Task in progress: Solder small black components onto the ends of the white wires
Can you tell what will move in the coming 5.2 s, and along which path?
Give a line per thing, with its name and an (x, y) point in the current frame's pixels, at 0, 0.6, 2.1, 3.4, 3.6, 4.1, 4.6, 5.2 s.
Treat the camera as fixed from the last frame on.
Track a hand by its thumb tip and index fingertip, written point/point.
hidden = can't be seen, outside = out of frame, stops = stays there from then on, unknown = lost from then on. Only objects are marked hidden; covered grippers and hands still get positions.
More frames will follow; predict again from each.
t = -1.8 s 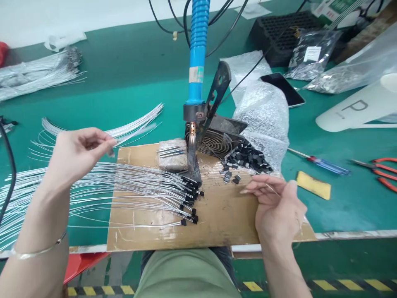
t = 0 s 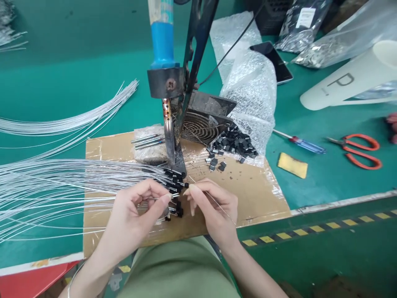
thin solder wire: (210, 195) (210, 207) (210, 202) (211, 199) (210, 197) (211, 202) (257, 188) (260, 192)
left hand: (169, 194)/(169, 204) (168, 193)/(169, 200) (168, 192)/(170, 200) (166, 195)/(170, 200) (165, 195)/(169, 202) (168, 192)/(169, 198) (165, 189)/(167, 190) (167, 189)/(167, 192)
right hand: (190, 187)/(183, 198) (178, 194)/(171, 194) (180, 191)/(176, 194) (178, 192)/(177, 197) (179, 193)/(178, 197) (181, 191)/(177, 192) (227, 163)/(226, 161) (227, 164)/(232, 164)

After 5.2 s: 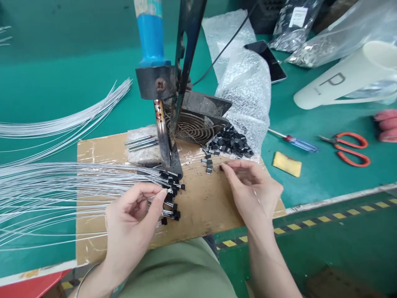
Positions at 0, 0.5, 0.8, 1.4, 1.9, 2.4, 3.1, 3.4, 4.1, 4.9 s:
thin solder wire: (256, 193) (237, 199) (222, 203) (213, 211) (213, 209) (202, 198) stops
pair of white wires: (145, 199) (146, 199) (147, 200) (148, 203) (148, 201) (146, 192) (141, 182) stops
small black component: (221, 167) (206, 173) (184, 186) (174, 192) (174, 192) (169, 183) (164, 170) stops
left hand: (162, 192)/(162, 196) (164, 193)/(162, 197) (166, 196)/(166, 198) (167, 200)/(171, 205) (169, 196)/(171, 204) (166, 187)/(166, 191) (162, 177)/(163, 180) (161, 175)/(162, 178) stops
right hand: (223, 165)/(228, 165) (207, 179)/(204, 175) (187, 187)/(183, 183) (177, 194)/(170, 189) (178, 193)/(171, 190) (202, 186)/(198, 199) (185, 184)/(190, 196) (183, 182)/(190, 194) stops

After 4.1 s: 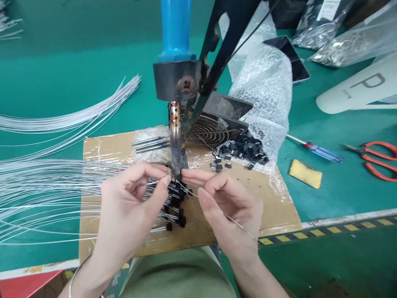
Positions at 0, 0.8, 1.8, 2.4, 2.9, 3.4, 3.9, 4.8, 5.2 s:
thin solder wire: (216, 209) (217, 209) (217, 213) (217, 213) (217, 214) (215, 218) stops
right hand: (194, 188)/(202, 204) (194, 188)/(200, 204) (192, 190)/(200, 204) (192, 189)/(200, 203) (193, 190)/(198, 204) (190, 192)/(196, 204) (189, 191)/(195, 205) (187, 193)/(192, 204) (187, 195)/(191, 205)

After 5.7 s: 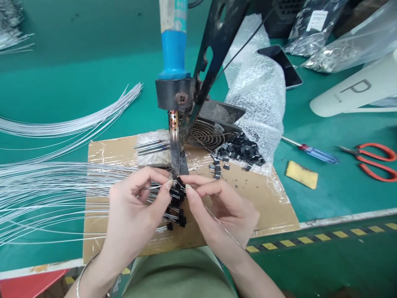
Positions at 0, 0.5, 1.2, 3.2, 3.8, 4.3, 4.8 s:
thin solder wire: (212, 217) (212, 217) (273, 199) (213, 234) (210, 239) (219, 204) (211, 216)
pair of white wires: hidden hidden hidden (103, 230) (98, 217) (152, 211) (151, 209)
left hand: (169, 184)/(172, 189) (170, 185)/(172, 191) (103, 147)/(99, 147) (100, 223)/(96, 229) (143, 229)/(147, 207) (172, 207)/(169, 216) (171, 203)/(170, 214)
right hand: (187, 192)/(189, 200) (186, 193)/(190, 202) (250, 171)/(254, 181) (176, 226)/(186, 234) (181, 220)/(185, 231) (226, 192)/(200, 205) (189, 201)/(176, 206)

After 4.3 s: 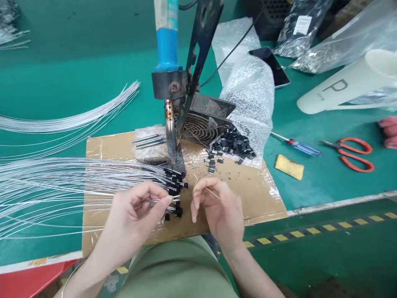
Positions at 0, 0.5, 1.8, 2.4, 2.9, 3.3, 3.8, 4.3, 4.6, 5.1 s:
thin solder wire: (212, 192) (205, 203) (207, 200) (206, 200) (208, 203) (208, 201) (208, 201) (209, 198) (209, 198) (208, 204)
left hand: (168, 197)/(166, 206) (168, 193)/(166, 203) (166, 195)/(167, 204) (166, 194)/(167, 204) (171, 192)/(172, 201) (166, 189)/(168, 196) (167, 193)/(167, 200) (165, 196)/(166, 203) (166, 193)/(165, 202) (169, 192)/(169, 198)
right hand: (218, 180)/(194, 194) (184, 190)/(172, 195) (180, 193)/(175, 200) (180, 193)/(175, 198) (182, 191)/(177, 196) (177, 193)/(174, 192) (177, 192)/(175, 193) (179, 194)/(179, 200) (180, 192)/(177, 197) (180, 192)/(176, 193)

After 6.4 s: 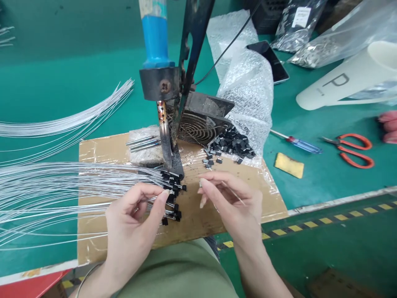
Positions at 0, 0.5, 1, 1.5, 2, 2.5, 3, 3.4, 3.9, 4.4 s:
thin solder wire: (234, 195) (214, 213) (218, 207) (212, 210) (212, 210) (203, 197) (205, 206) (205, 198) stops
pair of white wires: (146, 199) (146, 202) (148, 203) (149, 204) (149, 203) (148, 193) (142, 184) (142, 180) stops
small black component: (201, 180) (173, 193) (178, 191) (175, 196) (174, 194) (171, 185) (169, 175) (169, 171) stops
left hand: (163, 192)/(163, 198) (165, 197)/(165, 202) (166, 197)/(166, 202) (171, 198)/(174, 206) (171, 198)/(172, 206) (169, 186)/(167, 193) (163, 178)/(163, 184) (163, 174)/(162, 179) stops
right hand: (201, 181)/(200, 180) (180, 198)/(167, 194) (182, 191)/(179, 190) (177, 195)/(175, 193) (177, 194)/(173, 194) (204, 186)/(197, 193) (185, 190)/(192, 200) (185, 183)/(194, 194) stops

